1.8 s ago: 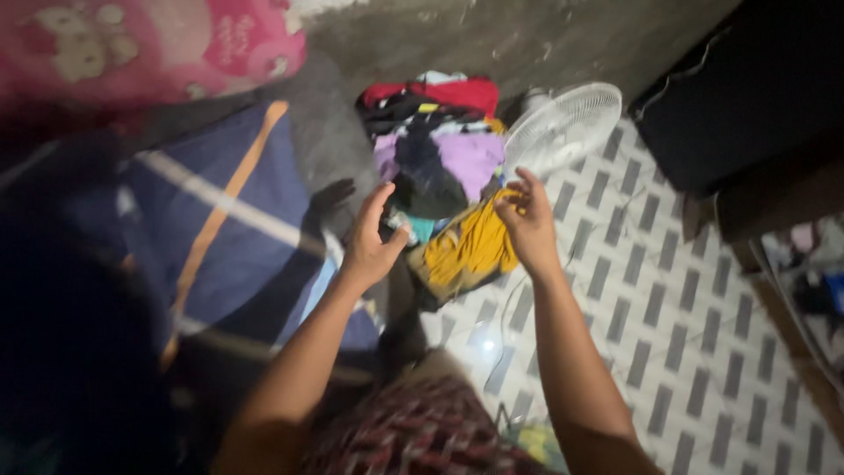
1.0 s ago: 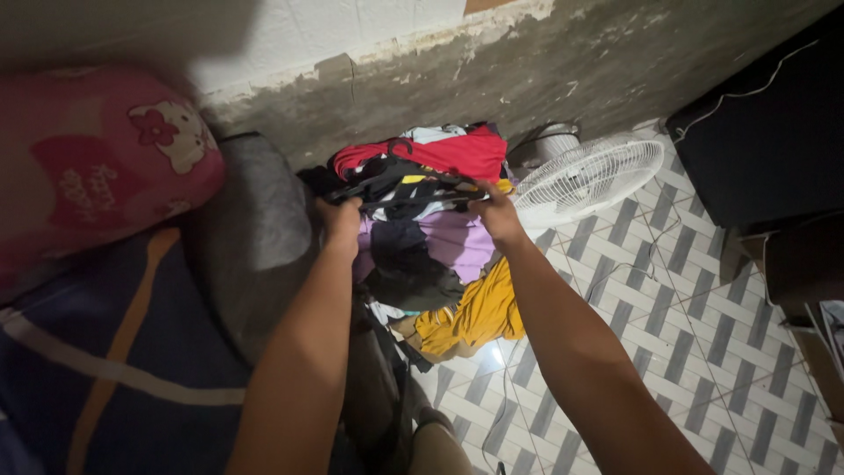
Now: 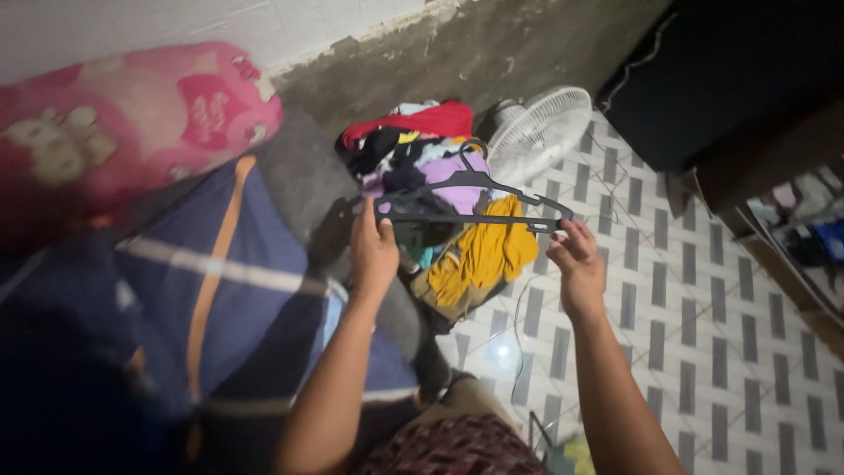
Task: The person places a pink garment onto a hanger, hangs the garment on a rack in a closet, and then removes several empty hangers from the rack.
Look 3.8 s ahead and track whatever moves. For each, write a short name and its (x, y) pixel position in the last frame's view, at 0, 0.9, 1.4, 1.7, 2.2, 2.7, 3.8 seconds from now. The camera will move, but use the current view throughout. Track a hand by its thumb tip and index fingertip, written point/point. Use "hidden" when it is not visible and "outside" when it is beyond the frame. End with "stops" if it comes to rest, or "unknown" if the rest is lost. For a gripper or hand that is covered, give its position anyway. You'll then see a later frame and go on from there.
black plastic hanger: (471, 195) outside outside outside outside outside outside
left hand: (387, 219)/(369, 192) outside outside outside outside outside outside
right hand: (557, 245)/(570, 220) outside outside outside outside outside outside

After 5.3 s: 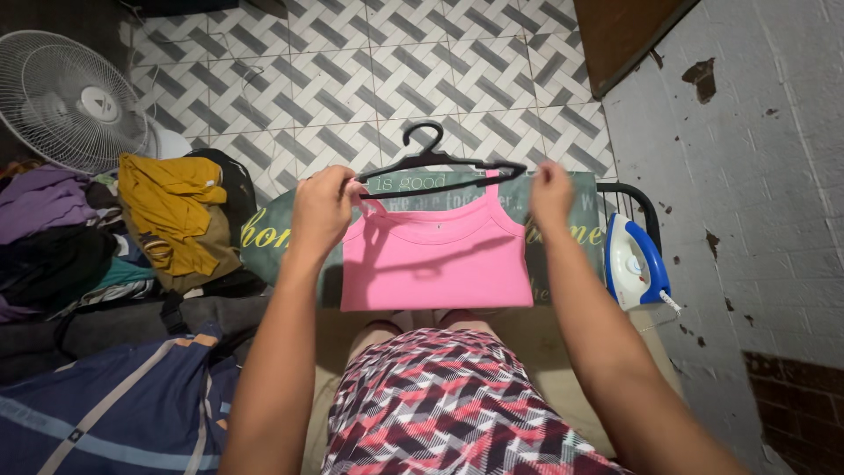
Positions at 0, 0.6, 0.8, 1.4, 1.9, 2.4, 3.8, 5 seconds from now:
black plastic hanger: (433, 172) (417, 177) (419, 185) (442, 158) (468, 219) (571, 343) outside outside
pink camisole: (435, 257) (435, 259) (435, 258) (436, 269) (429, 312) (502, 363) outside outside
left hand: (360, 182)/(354, 181) (343, 201)/(338, 199) (342, 203)/(336, 202) (361, 179)/(359, 178) (382, 205)/(376, 198) (476, 306)/(478, 291) outside outside
right hand: (535, 169)/(538, 165) (518, 178)/(514, 178) (526, 164)/(528, 154) (504, 201)/(500, 203) (554, 255)/(579, 222) (656, 392)/(666, 386) outside outside

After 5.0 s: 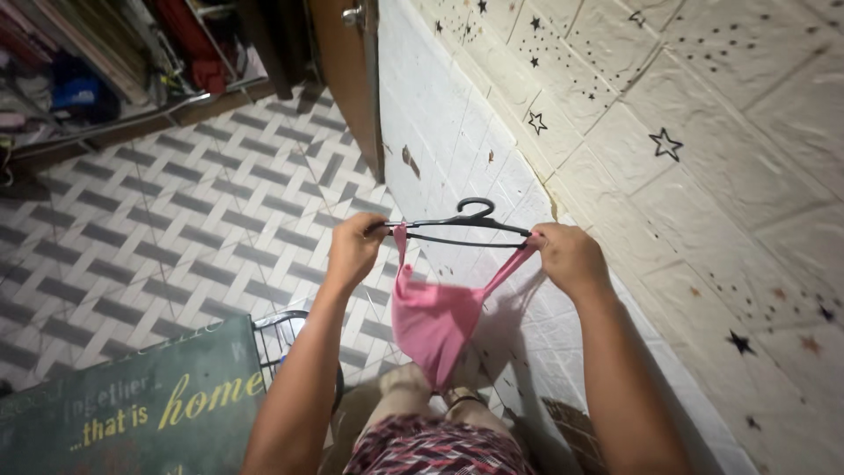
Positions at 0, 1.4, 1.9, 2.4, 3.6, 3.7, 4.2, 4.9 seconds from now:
black plastic hanger: (464, 228) (265, 28) outside outside outside outside outside outside
pink camisole: (435, 321) (262, 73) outside outside outside outside outside outside
left hand: (384, 229)/(385, 220) (204, 59)/(198, 52) outside outside outside outside outside outside
right hand: (530, 236)/(530, 240) (314, 4)/outside outside outside outside outside outside outside

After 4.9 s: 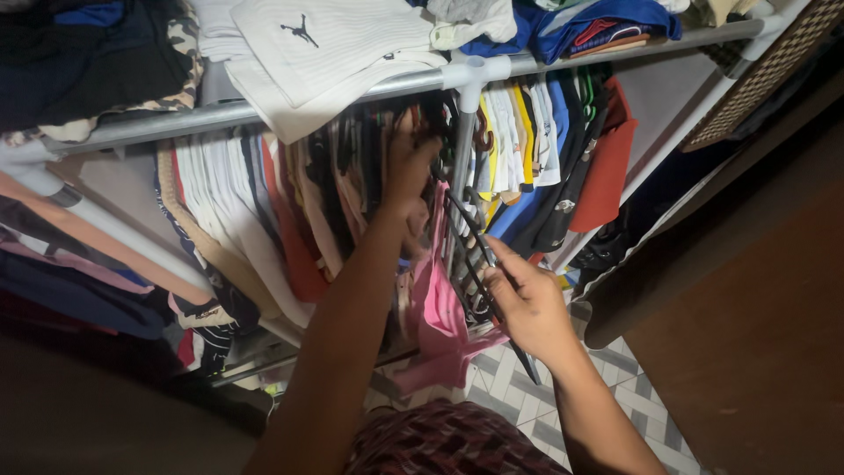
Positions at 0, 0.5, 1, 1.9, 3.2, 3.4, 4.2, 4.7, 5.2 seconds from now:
black plastic hanger: (481, 257) (412, 206) (385, 146) (392, 147) (391, 143) (389, 151) (396, 143) hidden hidden
pink camisole: (439, 317) (423, 306) (396, 289) (398, 250) (394, 261) (393, 263) (396, 259) (402, 288) (402, 288)
left hand: (435, 144)/(423, 109) (363, 146)/(376, 122) (358, 163)/(372, 126) (373, 158)/(381, 179) (375, 162)/(393, 181) (377, 162)/(391, 170) (382, 164)/(401, 196) (411, 199)/(391, 168) (365, 188)/(354, 152)
right hand: (489, 274)/(487, 242) (420, 230)/(413, 195) (396, 146)/(395, 116) (391, 101)/(385, 83) (393, 130)/(389, 118) (383, 104)/(379, 92) (374, 83)/(378, 65) (381, 136)/(404, 106) (403, 198)/(400, 181)

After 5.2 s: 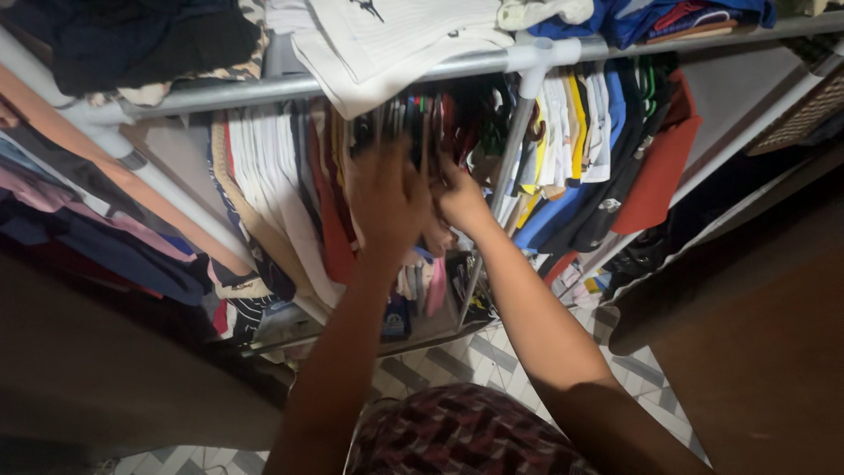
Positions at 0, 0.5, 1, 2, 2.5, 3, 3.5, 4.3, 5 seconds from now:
bunch of empty red and dark hangers: hidden hidden hidden hidden (465, 157) (478, 251) (480, 252) (494, 274) (527, 317)
black plastic hanger: hidden hidden hidden hidden hidden hidden hidden (543, 201) (533, 331)
left hand: (410, 172)/(402, 135) (443, 183)/(437, 150) (423, 160)/(433, 146) (426, 164)/(431, 136) (431, 175)/(433, 142) (469, 183)/(478, 169) (474, 177)/(482, 144) (484, 197)/(488, 180) (526, 232)/(529, 188)
right hand: (443, 186)/(440, 169) (445, 186)/(468, 159) (442, 149)/(457, 127) (459, 95)/(462, 95) (466, 192)/(470, 176) (518, 231)/(516, 226) (493, 96)/(498, 102) (565, 252)/(561, 223) (572, 184)/(572, 174)

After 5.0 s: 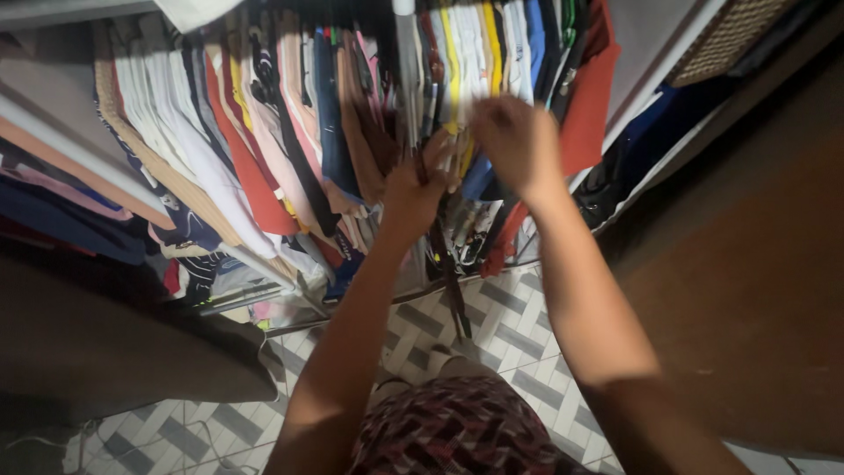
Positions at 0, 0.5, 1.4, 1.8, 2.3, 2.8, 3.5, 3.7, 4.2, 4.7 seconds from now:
bunch of empty red and dark hangers: (444, 257) (480, 195) (486, 172) (481, 174) (478, 176) (479, 180) (505, 190) (522, 206) (569, 218) (562, 150)
dark brown hanger: hidden (436, 49) (440, 45) (420, 53) (432, 44) (427, 62) (515, 142) (527, 199) (574, 217) (571, 149)
left hand: (440, 172)/(443, 126) (444, 122)/(438, 116) (440, 113)/(432, 78) (440, 123)/(415, 77) (437, 108)/(440, 76) (444, 127)/(437, 76) (481, 134)/(479, 118) (513, 152)/(501, 153) (555, 146)/(556, 132) (547, 93)/(533, 51)
right hand: (476, 118)/(479, 108) (440, 53)/(436, 55) (438, 60)/(430, 35) (413, 25)/(421, 35) (430, 18)/(437, 16) (425, 24)/(430, 33) (546, 194)/(539, 176) (557, 217)/(555, 194) (620, 170)/(598, 162) (591, 45)/(582, 22)

